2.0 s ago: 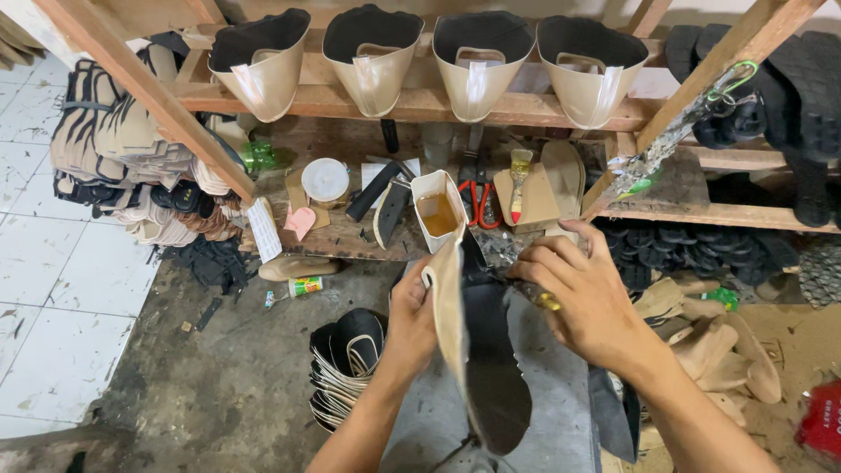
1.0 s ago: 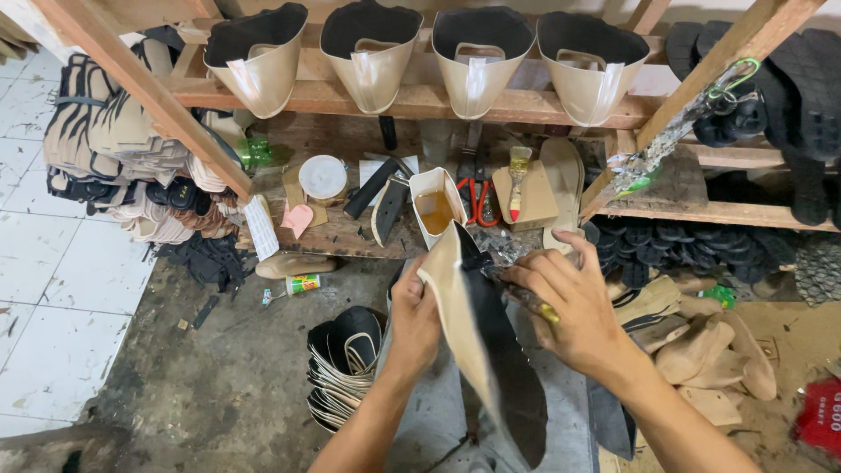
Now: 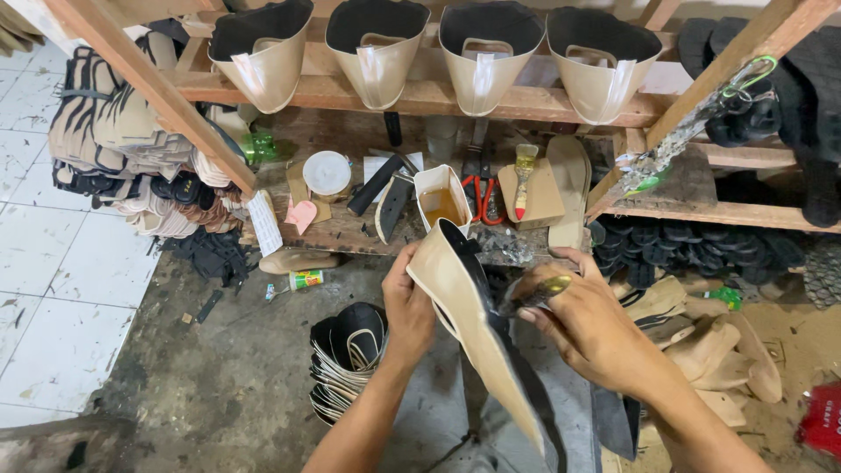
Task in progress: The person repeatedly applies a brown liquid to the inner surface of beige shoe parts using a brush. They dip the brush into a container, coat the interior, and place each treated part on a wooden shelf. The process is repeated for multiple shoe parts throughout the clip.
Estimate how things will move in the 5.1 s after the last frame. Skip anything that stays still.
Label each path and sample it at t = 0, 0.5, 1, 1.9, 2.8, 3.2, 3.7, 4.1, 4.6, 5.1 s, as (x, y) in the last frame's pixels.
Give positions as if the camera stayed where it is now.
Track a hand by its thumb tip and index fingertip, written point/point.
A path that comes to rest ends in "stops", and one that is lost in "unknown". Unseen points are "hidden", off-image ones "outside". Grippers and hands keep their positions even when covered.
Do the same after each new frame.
glue brush with yellow-tipped handle: (532, 296) (502, 194) (439, 180) (585, 286) (662, 299) (652, 343) (626, 284) (632, 293) (600, 317) (444, 194)
beige shoe upper with black lining: (481, 335) (439, 352) (422, 352) (473, 347) (474, 304) (494, 312) (495, 334) (469, 317) (441, 301) (409, 326)
left hand: (445, 269)/(443, 246) (425, 262)/(430, 256) (413, 278)/(414, 270) (464, 275)/(455, 247) (436, 246)/(407, 217) (508, 303)/(501, 275) (515, 319)/(519, 292) (489, 302)/(492, 278) (462, 282)/(462, 262) (443, 312)/(436, 291)
right hand: (530, 310)/(520, 293) (492, 209)/(492, 196) (442, 202)/(453, 194) (549, 282)/(553, 264) (621, 309)/(617, 289) (614, 335)/(621, 314) (582, 279)/(588, 262) (581, 310)/(580, 290) (564, 323)/(564, 306) (441, 211)/(448, 200)

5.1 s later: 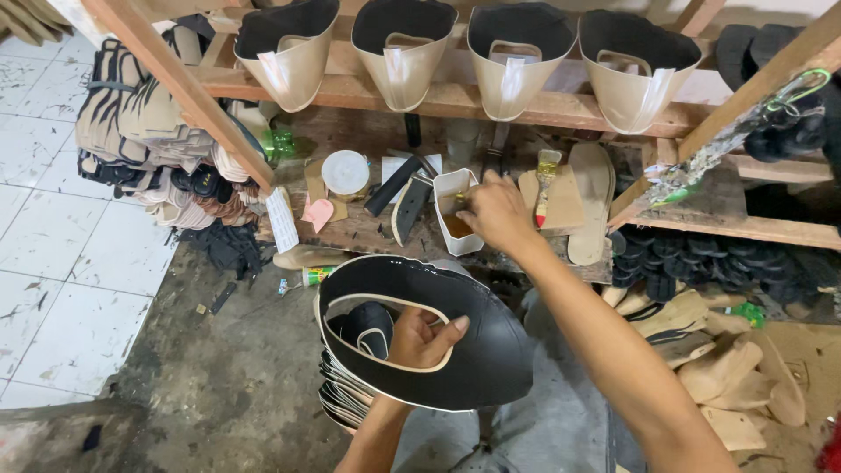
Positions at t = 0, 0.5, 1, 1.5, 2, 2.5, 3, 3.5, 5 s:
glue brush with yellow-tipped handle: (465, 200) (485, 188) (627, 258) (615, 249) (644, 299) (677, 313) (669, 317) (659, 298) (605, 221)
beige shoe upper with black lining: (426, 334) (412, 319) (433, 311) (455, 326) (411, 347) (425, 369) (423, 367) (427, 359) (419, 354)
left hand: (461, 322)/(454, 300) (446, 309)/(452, 321) (472, 309)/(484, 319) (494, 323)/(504, 335) (467, 307)/(472, 324) (486, 329)/(480, 356) (477, 322)/(480, 341) (480, 329)/(481, 350) (448, 311)/(448, 327)
right hand: (461, 217)/(469, 206) (484, 217)/(495, 202) (581, 283)/(575, 265) (586, 287)/(575, 269) (620, 327)/(610, 308) (621, 318)/(623, 297) (619, 331)/(614, 311) (597, 306)/(594, 289) (554, 238)/(553, 221)

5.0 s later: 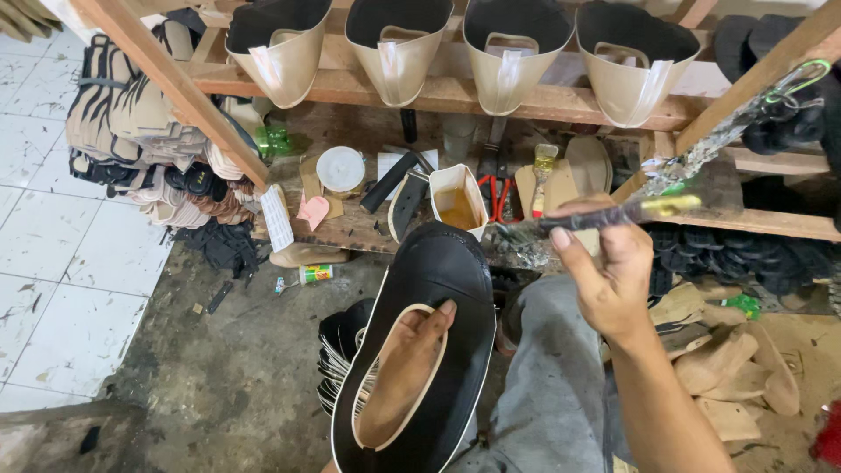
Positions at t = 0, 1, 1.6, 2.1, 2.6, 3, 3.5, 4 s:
glue brush with yellow-tipped handle: (605, 217) (667, 332) (634, 346) (629, 366) (475, 200) (454, 181) (618, 244) (655, 302)
beige shoe upper with black lining: (418, 352) (452, 356) (485, 358) (472, 354) (421, 355) (400, 344) (431, 322) (475, 332)
left hand: (446, 309)/(447, 325) (493, 325)/(498, 317) (506, 320)/(495, 346) (490, 313)/(483, 325) (468, 360)/(477, 326) (440, 341)/(439, 305) (475, 317)/(480, 275) (511, 323)/(503, 330)
right hand: (553, 234)/(552, 217) (605, 331)/(607, 310) (588, 333)/(597, 314) (585, 361)/(586, 343) (472, 218)/(477, 207) (459, 204)/(467, 202) (563, 256)/(562, 239) (603, 306)/(606, 287)

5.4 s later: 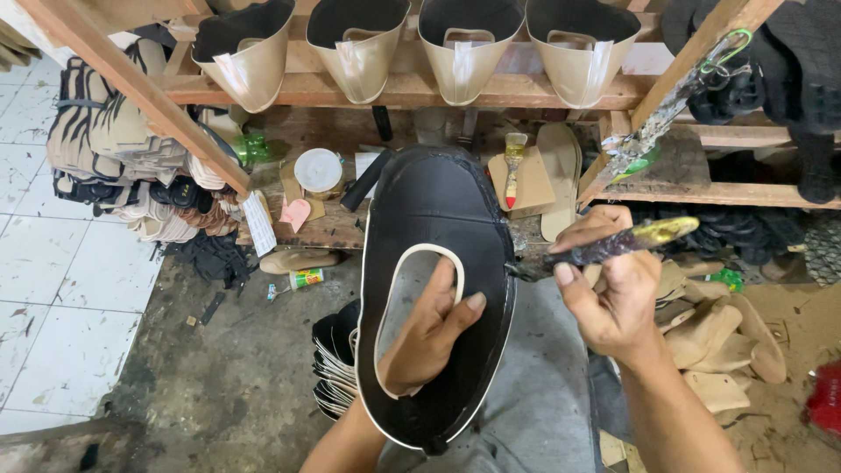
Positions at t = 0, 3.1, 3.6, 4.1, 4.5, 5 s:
glue brush with yellow-tipped handle: (605, 248) hidden hidden hidden outside (601, 251)
beige shoe upper with black lining: (436, 297) hidden hidden hidden outside hidden
left hand: (478, 298)/(482, 247) outside outside outside (774, 351)/(801, 333) (353, 326)/(351, 311)

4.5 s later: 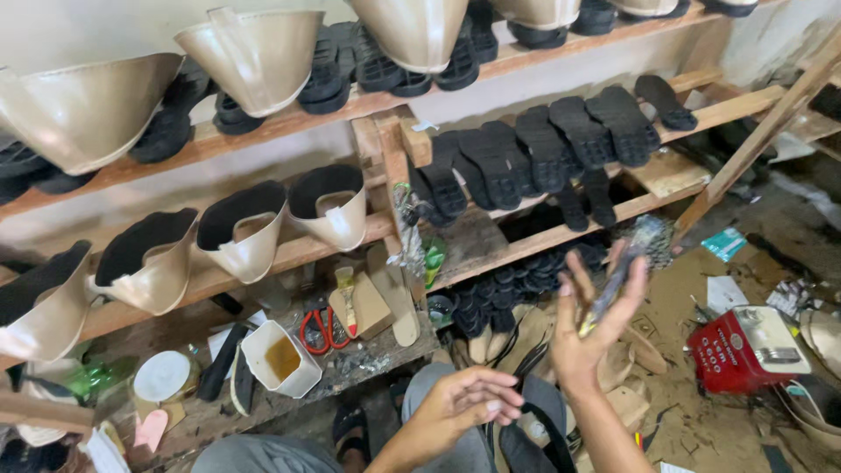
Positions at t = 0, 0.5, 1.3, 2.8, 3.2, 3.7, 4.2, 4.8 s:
glue brush with yellow-tipped handle: (615, 282) (385, 363) (326, 366) (280, 380) (246, 360) (239, 358) (248, 408) (242, 427)
beige shoe upper with black lining: hidden hidden outside outside outside outside (147, 456) (179, 445)
left hand: (494, 402)/(510, 376) outside outside outside outside outside outside outside
right hand: (575, 286)/(648, 258) (368, 382)/(389, 345) (320, 384)/(322, 349) (253, 407)/(263, 353) (249, 374)/(247, 357) (244, 367)/(254, 352) (229, 422)/(221, 408) (235, 441)/(217, 428)

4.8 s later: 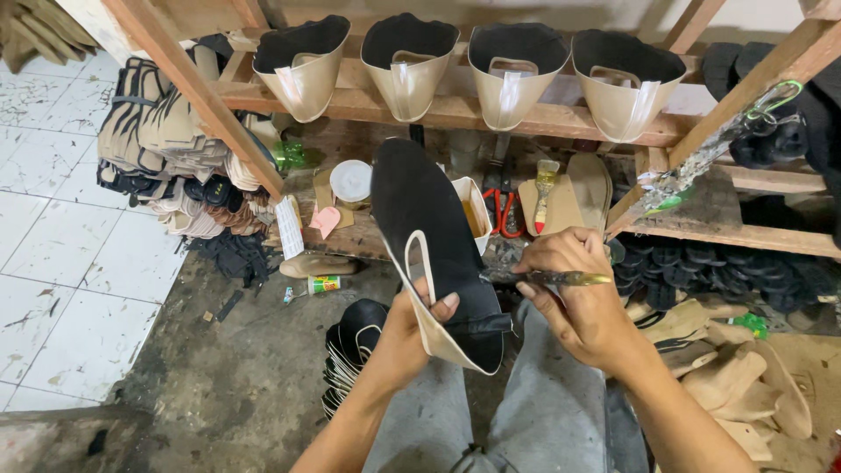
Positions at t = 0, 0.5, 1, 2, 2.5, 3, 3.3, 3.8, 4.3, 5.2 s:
glue brush with yellow-tipped handle: (545, 279) (539, 304) (526, 311) (512, 207) (469, 187) (522, 291) (524, 289) (528, 284) (544, 268) (516, 271)
beige shoe upper with black lining: (436, 256) (450, 296) (456, 298) (398, 353) (416, 356) (472, 346) (485, 355) (477, 358) (456, 362) (475, 356)
left hand: (455, 300)/(455, 307) (448, 286)/(448, 286) (442, 281)/(446, 266) (407, 275)/(402, 295) (399, 280)/(401, 287) (432, 277)/(442, 274) (448, 287)/(457, 278) (455, 290)/(457, 284) (456, 297)/(442, 270) (454, 284)/(449, 275)
right hand: (525, 287)/(523, 266) (533, 308)/(519, 281) (535, 318)/(506, 281) (498, 231)/(497, 219) (466, 213)/(476, 203) (504, 288)/(502, 266) (508, 296)/(502, 269) (507, 289)/(505, 267) (520, 292)/(514, 273) (500, 281)/(497, 264)

